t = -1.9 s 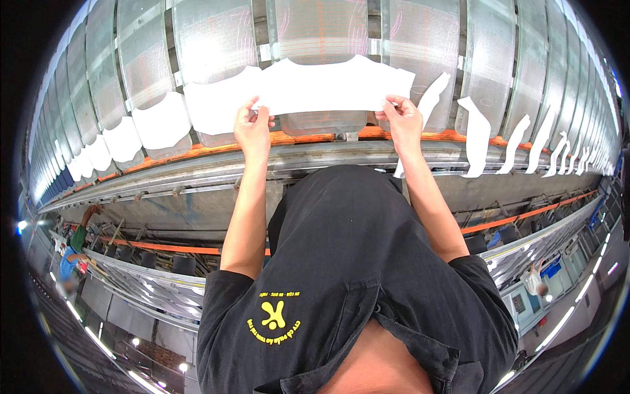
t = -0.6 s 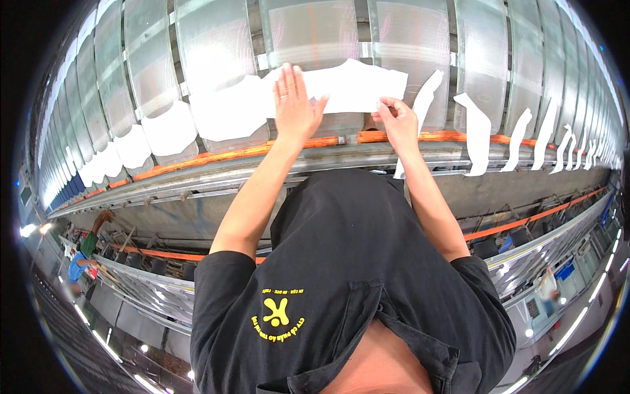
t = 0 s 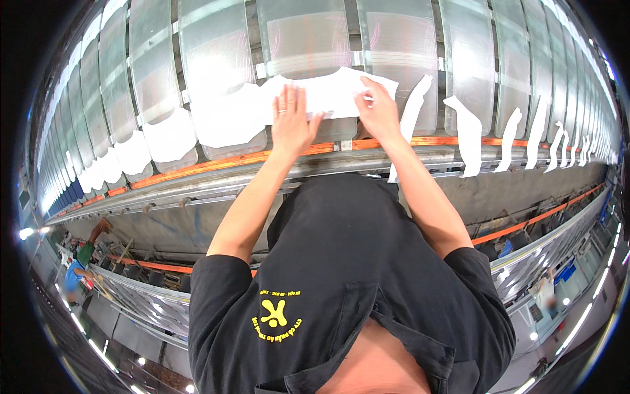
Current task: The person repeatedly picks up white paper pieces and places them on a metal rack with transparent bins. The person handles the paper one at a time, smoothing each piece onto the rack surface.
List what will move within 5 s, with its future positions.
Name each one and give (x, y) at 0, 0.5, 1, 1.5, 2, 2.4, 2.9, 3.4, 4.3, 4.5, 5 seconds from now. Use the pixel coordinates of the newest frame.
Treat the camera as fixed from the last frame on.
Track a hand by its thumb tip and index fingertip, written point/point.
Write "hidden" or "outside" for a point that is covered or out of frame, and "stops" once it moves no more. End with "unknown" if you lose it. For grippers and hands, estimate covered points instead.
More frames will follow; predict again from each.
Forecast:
white shaped paper piece: (320, 97) (312, 101) (308, 101) (309, 92) (310, 92) (310, 96) (311, 102) (310, 106) (319, 103) (315, 107) (317, 110)
left hand: (321, 113)/(299, 88) (288, 101)/(266, 82) (310, 131)/(305, 117) (313, 114)/(308, 111) (308, 113)/(309, 105) (299, 115)/(303, 109) (295, 124)/(299, 119) (296, 130)/(301, 127) (334, 136)/(321, 98) (326, 110)/(297, 80) (336, 121)/(314, 86)
right hand: (356, 95)/(364, 79) (351, 93)/(362, 84) (330, 127)/(333, 115) (329, 117)/(334, 110) (331, 110)/(335, 105) (334, 116)/(335, 109) (344, 122)/(339, 119) (342, 126)/(338, 123) (365, 125)/(365, 119) (397, 141)/(397, 138) (411, 166)/(412, 161)

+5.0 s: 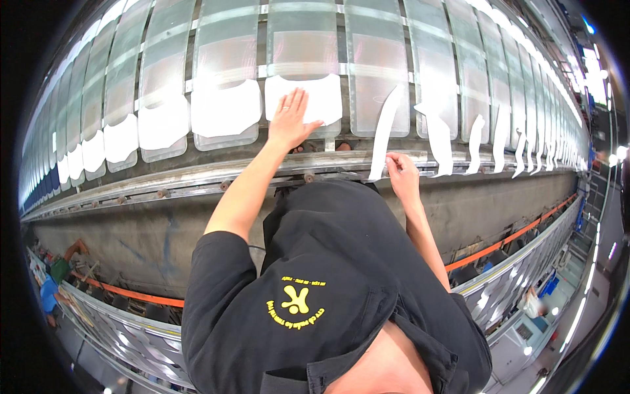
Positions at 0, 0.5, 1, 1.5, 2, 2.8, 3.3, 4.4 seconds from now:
white shaped paper piece: (382, 132) (382, 132) (382, 132) (382, 132) (382, 132) (386, 143) (379, 140) (373, 100)
left hand: (321, 122)/(304, 91) (333, 141)/(323, 105) (337, 143)/(330, 104) (350, 150)/(347, 113) (307, 122)/(290, 99) (405, 170)/(400, 165) (360, 158)/(357, 150) (352, 106)/(349, 113)
right hand: (390, 160)/(390, 157) (344, 119)/(343, 131) (339, 120)/(337, 124) (351, 115)/(352, 116) (382, 153)/(388, 152) (395, 124)/(389, 129) (412, 119)/(406, 120) (416, 104)/(412, 106)

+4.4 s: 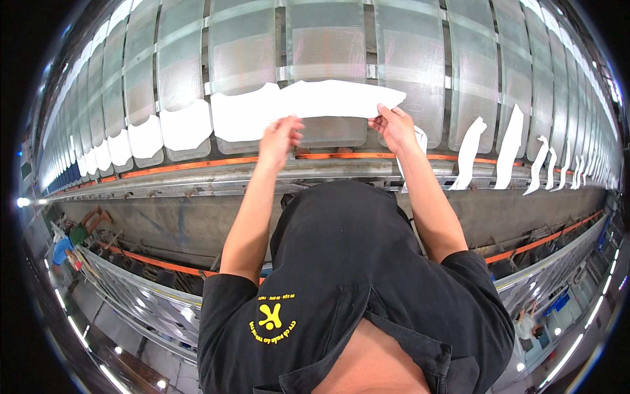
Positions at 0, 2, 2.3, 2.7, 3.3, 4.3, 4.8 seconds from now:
white shaped paper piece: (335, 98) (325, 68) (325, 68) (327, 74) (328, 90) (329, 104) (330, 106)
left hand: (292, 116)/(297, 119) (278, 79)/(279, 72) (276, 79)/(275, 72) (278, 84)/(275, 77) (280, 102)/(275, 93) (282, 119)/(274, 110) (283, 121)/(275, 113)
right hand: (381, 105)/(377, 107) (390, 75)/(385, 69) (391, 76)/(388, 70) (390, 82)/(386, 76) (387, 100)/(385, 95) (383, 116)/(382, 112) (382, 119)/(382, 115)

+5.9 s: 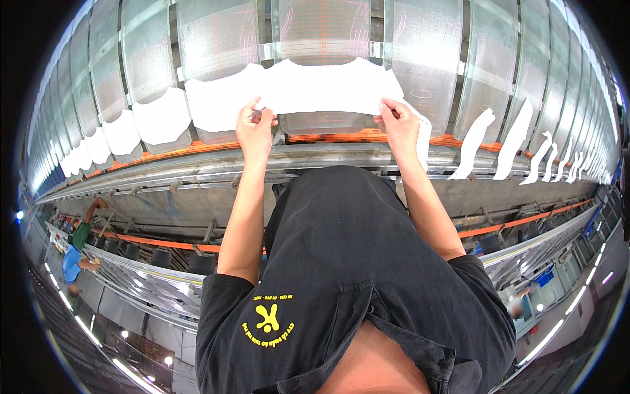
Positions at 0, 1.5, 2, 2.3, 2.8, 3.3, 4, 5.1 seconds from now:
left hand: (268, 109)/(261, 98) (373, 110)/(364, 77) (309, 95)/(282, 69) (302, 86)/(269, 65) (307, 103)/(286, 73) (315, 112)/(312, 98) (311, 101)/(307, 96) (299, 116)/(300, 111)
right hand: (382, 105)/(382, 101) (385, 111)/(388, 101) (352, 85)/(370, 69) (354, 84)/(369, 73) (347, 124)/(353, 105) (334, 108)/(338, 100) (334, 107)/(338, 99) (348, 117)/(343, 112)

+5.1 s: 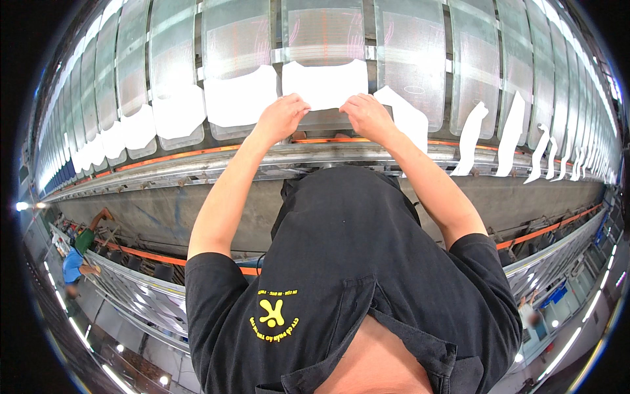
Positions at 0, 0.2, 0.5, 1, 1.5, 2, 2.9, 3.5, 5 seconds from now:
white shaped paper piece: (411, 124) (411, 124) (411, 124) (411, 124) (411, 124) (411, 124) (408, 134) (419, 134) (457, 68)
left hand: (305, 112)/(306, 109) (304, 114)/(308, 110) (305, 117)/(309, 115) (304, 122)/(306, 118) (283, 148)/(283, 142) (291, 179)/(290, 173) (347, 164)/(349, 158) (422, 158)/(406, 134) (405, 54)/(403, 47)
right hand: (350, 113)/(345, 109) (349, 114)/(344, 111) (347, 120)/(344, 116) (321, 138)/(313, 104) (297, 141)/(293, 108) (332, 130)/(345, 101) (415, 110)/(421, 104) (438, 90)/(431, 91) (514, 86)/(509, 82)

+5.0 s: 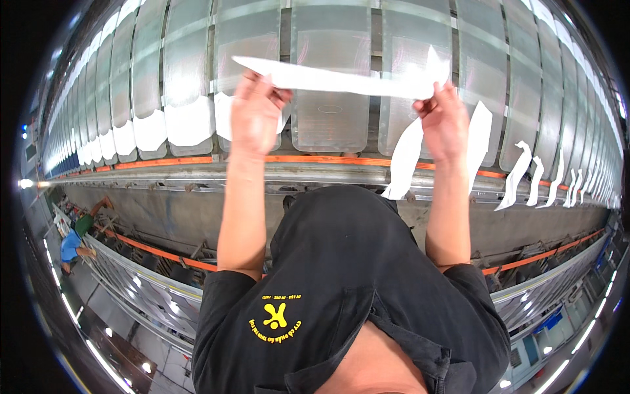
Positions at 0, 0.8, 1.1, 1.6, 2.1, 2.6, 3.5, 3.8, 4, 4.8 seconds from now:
white shaped paper piece: (340, 82) (340, 127) (344, 104) (332, 20) (333, 66) (332, 89) (332, 103) (331, 106) (331, 107) (333, 111)
left hand: (267, 82)/(271, 75) (272, 136)/(262, 119) (274, 94)/(273, 82) (276, 25)/(270, 20) (282, 79)/(278, 72) (282, 104)/(279, 98) (283, 117)/(278, 111) (283, 120)/(278, 113) (283, 121)/(278, 114) (283, 125)/(278, 119)
right hand: (437, 90)/(432, 87) (416, 133)/(421, 121) (418, 103)/(417, 93) (394, 31)/(393, 28) (387, 77)/(385, 74) (385, 101)/(384, 98) (384, 117)/(382, 113) (383, 119)/(381, 116) (382, 120)/(381, 117) (382, 124)/(381, 123)

